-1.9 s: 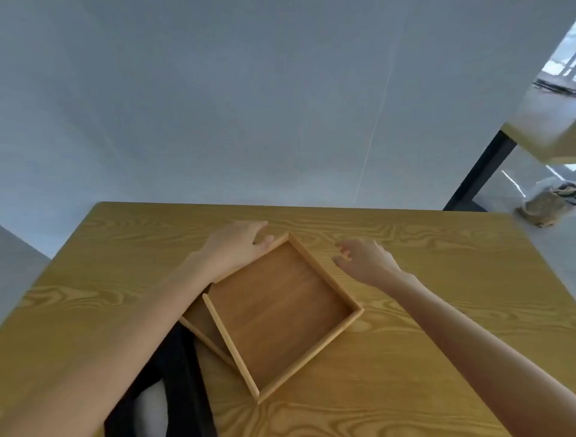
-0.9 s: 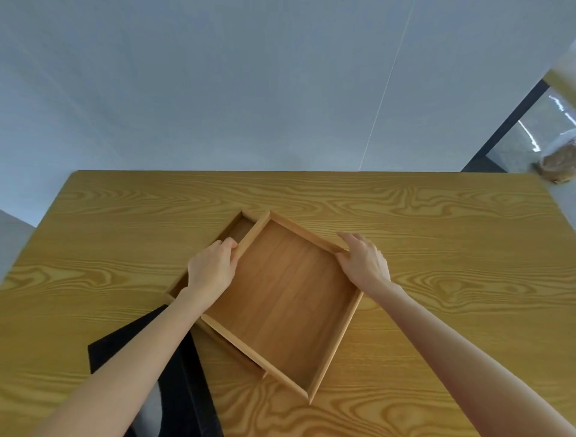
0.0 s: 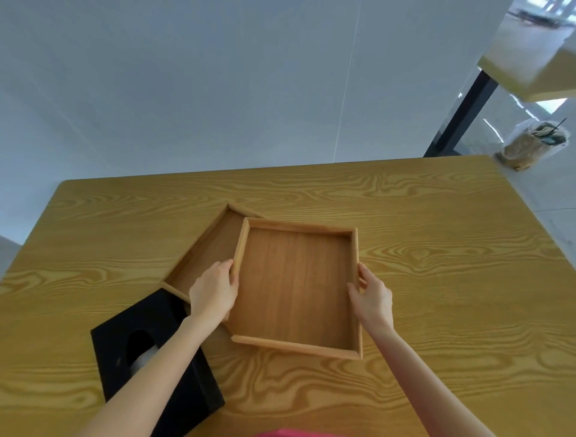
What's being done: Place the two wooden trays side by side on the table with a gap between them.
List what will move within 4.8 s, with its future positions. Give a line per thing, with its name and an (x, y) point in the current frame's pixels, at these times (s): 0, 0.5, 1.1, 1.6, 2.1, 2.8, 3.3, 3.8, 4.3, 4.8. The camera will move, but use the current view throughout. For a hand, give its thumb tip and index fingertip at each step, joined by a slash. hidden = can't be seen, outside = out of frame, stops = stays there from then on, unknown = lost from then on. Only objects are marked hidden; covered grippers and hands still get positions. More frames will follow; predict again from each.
square wooden tray: (297, 287) (368, 294) (361, 298) (314, 275) (299, 265) (299, 257) (297, 220) (295, 196) stops
square wooden tray: (219, 252) (219, 252) (219, 252) (219, 252) (219, 252) (219, 252) (219, 252) (219, 252) (219, 252) (180, 255)
left hand: (240, 267)/(234, 251) (308, 275)/(300, 256) (306, 277)/(298, 257) (260, 268)/(253, 252) (279, 285)/(272, 261) (294, 306)/(292, 283) (292, 260)/(290, 243) (290, 231)/(289, 217) (285, 236)/(281, 216) (242, 271)/(225, 241)
right hand: (354, 282)/(364, 261) (430, 289)/(432, 270) (420, 298)/(425, 279) (363, 269)/(371, 250) (334, 272)/(343, 242) (333, 320)/(329, 294) (328, 272)/(323, 251) (324, 241)/(319, 222) (316, 234)/(315, 209) (256, 251)/(242, 225)

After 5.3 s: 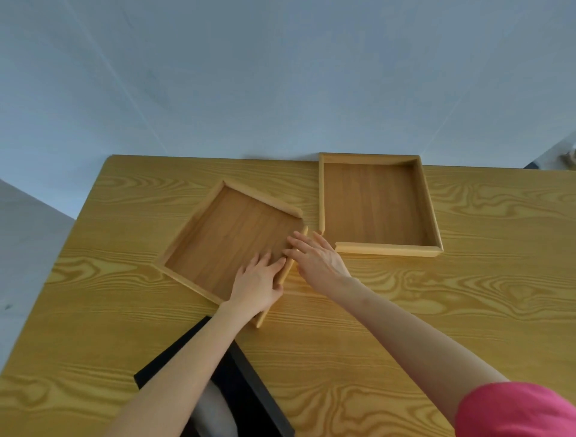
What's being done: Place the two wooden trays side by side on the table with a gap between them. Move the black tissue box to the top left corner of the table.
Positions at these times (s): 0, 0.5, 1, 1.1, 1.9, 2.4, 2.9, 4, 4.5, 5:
square wooden tray: (234, 248) (229, 220) (250, 223) (252, 221) (265, 198) stops
black tissue box: (216, 396) (216, 396) (216, 396) (216, 396) (216, 396) (216, 396) (208, 402) (214, 325) (212, 322) (139, 252)
left hand: (283, 282)/(284, 251) (222, 267)/(243, 253) (227, 269)/(239, 259) (232, 264)/(243, 252) (243, 236)/(253, 225) (222, 296)/(223, 268) (200, 342)/(202, 300) (169, 317)/(162, 283) (163, 314)/(165, 292) (94, 248)/(102, 238)
right hand: (297, 257)/(280, 240) (274, 251)/(266, 246) (288, 296)/(279, 285) (292, 292)/(284, 279) (298, 246)/(291, 238) (229, 314)/(242, 279) (199, 373)/(209, 328) (268, 322)/(289, 292) (269, 322)/(272, 311) (203, 243)/(210, 232)

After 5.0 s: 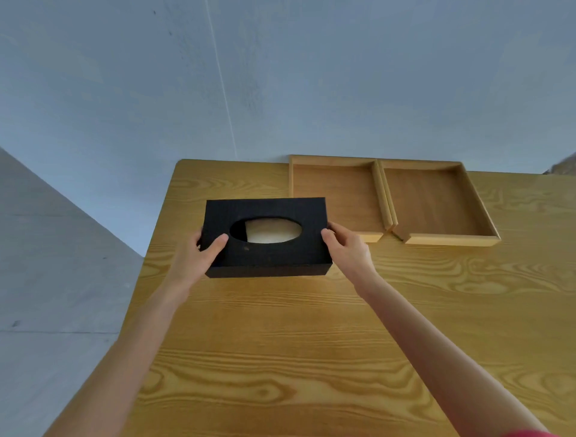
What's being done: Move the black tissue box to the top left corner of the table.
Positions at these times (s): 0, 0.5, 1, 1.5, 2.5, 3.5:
black tissue box: (266, 235) (233, 203) (226, 203) (227, 204) (210, 165) (206, 156)
left hand: (227, 231)/(220, 225) (194, 197)/(182, 189) (196, 202)/(184, 191) (222, 239)/(204, 202) (201, 192)/(190, 167) (213, 175)/(191, 136)
right hand: (326, 225)/(321, 218) (276, 191)/(276, 191) (260, 194)/(265, 191) (262, 234)/(261, 202) (240, 192)/(239, 163) (242, 181)/(244, 147)

